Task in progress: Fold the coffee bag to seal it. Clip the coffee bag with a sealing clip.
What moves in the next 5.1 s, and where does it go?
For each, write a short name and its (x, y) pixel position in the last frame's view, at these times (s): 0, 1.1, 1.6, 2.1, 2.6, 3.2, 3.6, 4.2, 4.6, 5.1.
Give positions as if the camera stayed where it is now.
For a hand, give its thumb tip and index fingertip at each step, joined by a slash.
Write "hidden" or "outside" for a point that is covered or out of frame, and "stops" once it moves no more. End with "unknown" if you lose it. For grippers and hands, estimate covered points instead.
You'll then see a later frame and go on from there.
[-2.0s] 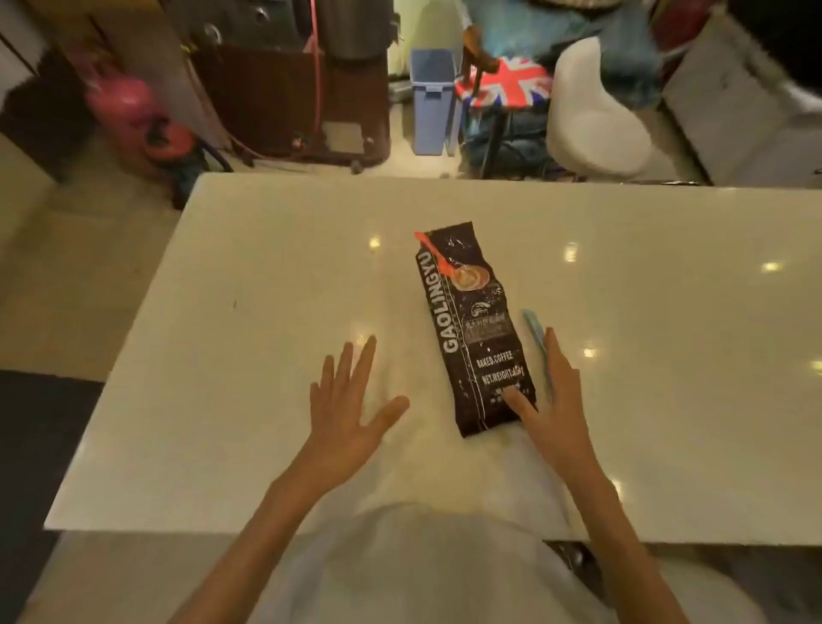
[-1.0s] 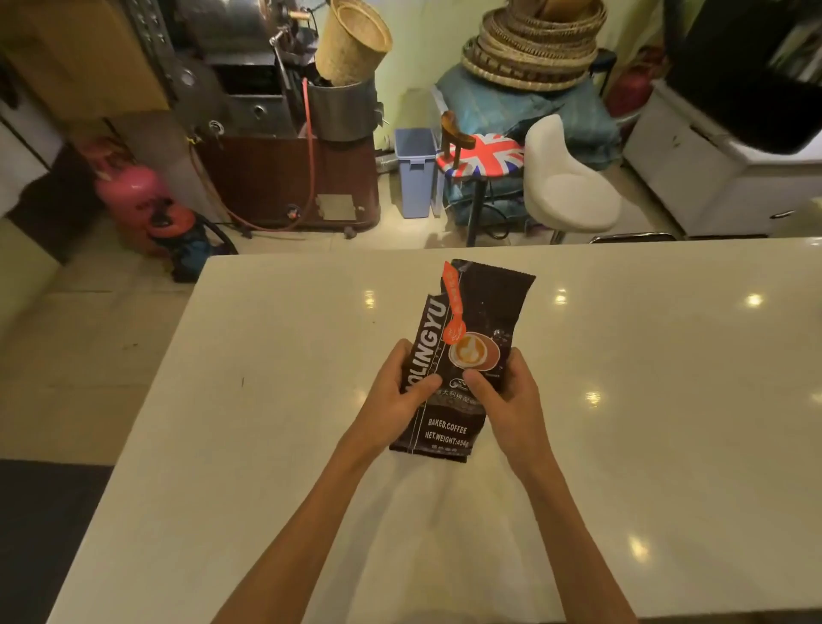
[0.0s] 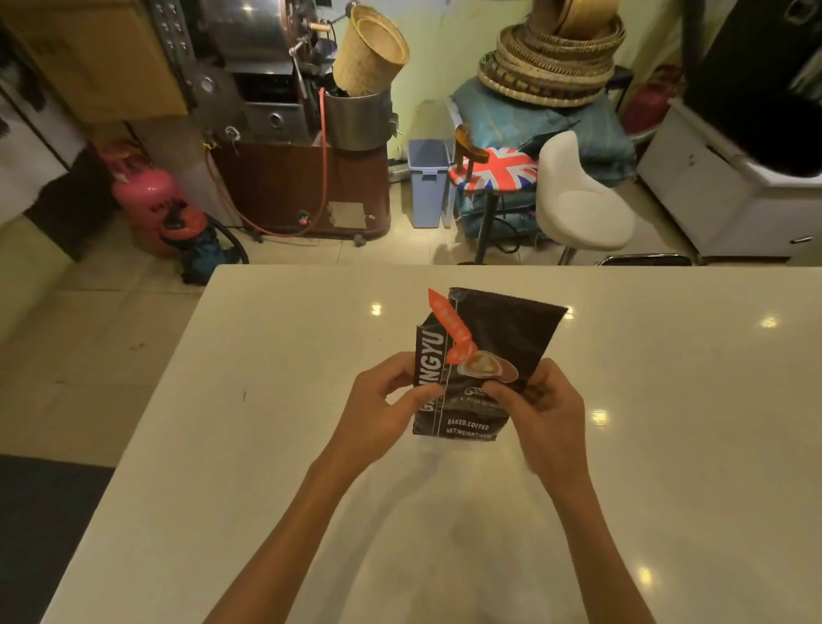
dark brown printed coffee bag: (475, 369) (452, 348) (452, 342) (453, 387) (440, 405) (436, 405) (435, 428) (444, 434) (449, 435) (427, 426)
light blue sealing clip: (544, 458) (544, 458) (544, 458) (544, 458) (544, 458) (544, 458) (530, 406) (472, 417) (457, 414) (486, 439)
left hand: (432, 383)/(439, 369) (423, 341)/(418, 350) (426, 346)/(424, 301) (427, 347)/(433, 329) (426, 352)/(429, 355) (410, 359)/(414, 368) (414, 376)/(413, 375) (433, 374)/(443, 390) (426, 379)/(434, 400) (403, 374)/(417, 389)
right hand: (488, 379)/(504, 379) (486, 354)/(485, 350) (484, 346)/(489, 316) (495, 357)/(493, 344) (468, 358)/(473, 343) (456, 369)/(468, 352) (513, 398)/(527, 386) (481, 422)/(477, 408) (482, 415)/(473, 397) (541, 424)/(528, 427)

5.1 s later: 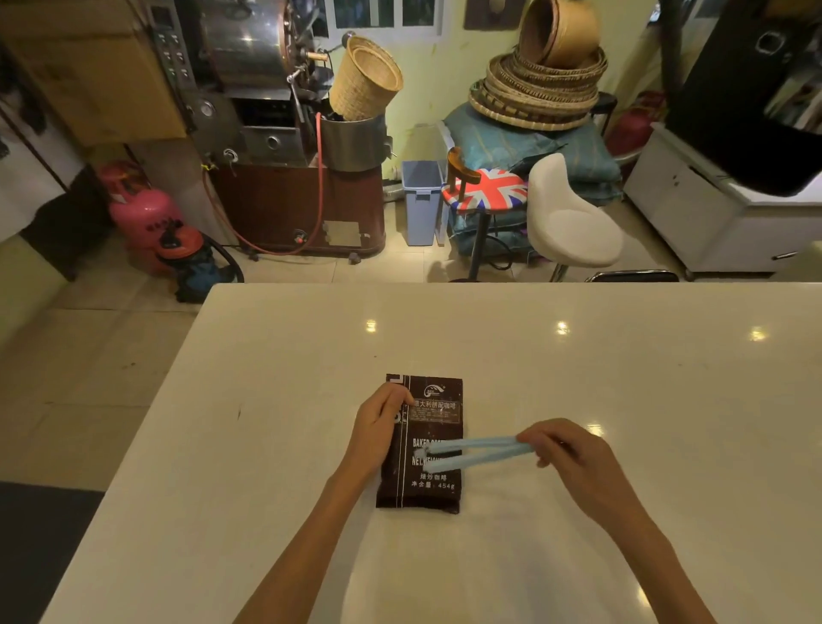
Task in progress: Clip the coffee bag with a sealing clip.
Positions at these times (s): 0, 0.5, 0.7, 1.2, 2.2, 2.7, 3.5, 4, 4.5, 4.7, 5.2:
light blue sealing clip: (478, 452) (462, 437) (445, 418) (451, 433) (495, 404) (457, 398) (434, 388) stops
left hand: (398, 391)/(412, 406) (412, 405)/(428, 406) (398, 392)/(421, 405) (398, 391)/(416, 406) (401, 394)/(409, 385) (429, 406)/(385, 365) (430, 402)/(388, 367) (426, 396)/(406, 374) (400, 381)/(403, 384) (399, 381)/(400, 386) (399, 382)/(398, 389)
right hand: (535, 439)/(521, 442) (512, 464)/(510, 456) (495, 444)/(493, 437) (482, 463)/(490, 451) (534, 430)/(530, 425) (494, 405)/(489, 395) (475, 390)/(484, 372) (471, 387)/(480, 369) (468, 387)/(478, 373) stops

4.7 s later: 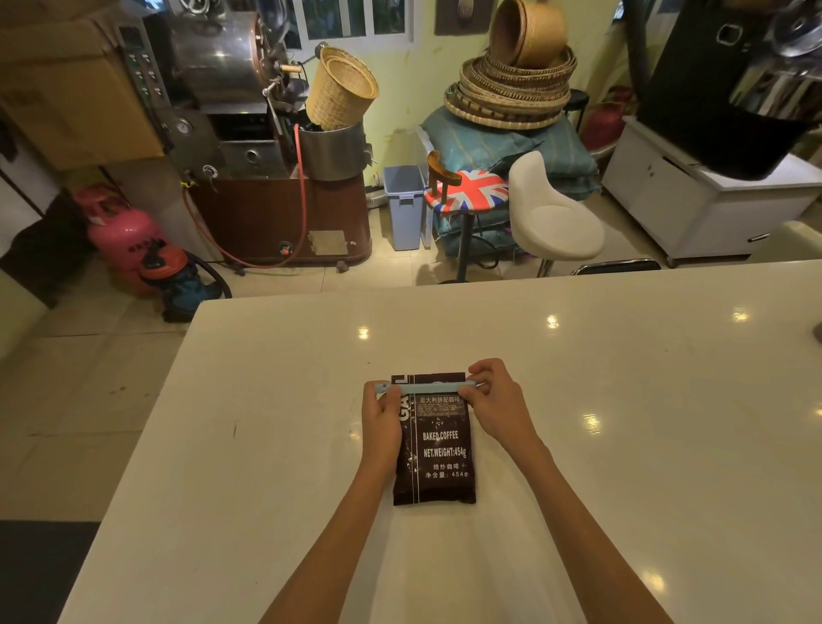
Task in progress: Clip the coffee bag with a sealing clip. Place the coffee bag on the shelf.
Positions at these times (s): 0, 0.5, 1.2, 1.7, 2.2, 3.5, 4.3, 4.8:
dark brown printed coffee bag: (434, 437) (436, 439) (439, 392) (425, 407) (375, 447) hidden hidden hidden
light blue sealing clip: (429, 387) (430, 389) (434, 343) (415, 352) (355, 393) hidden hidden hidden
left hand: (394, 386)/(396, 391) (395, 387)/(394, 394) (424, 389)/(422, 385) (390, 395)/(414, 396) (364, 441)/(355, 424) unknown
right hand: (462, 387)/(471, 372) (463, 388)/(472, 375) (463, 367)/(454, 369) (459, 379)/(437, 403) (378, 442)/(383, 432) unknown

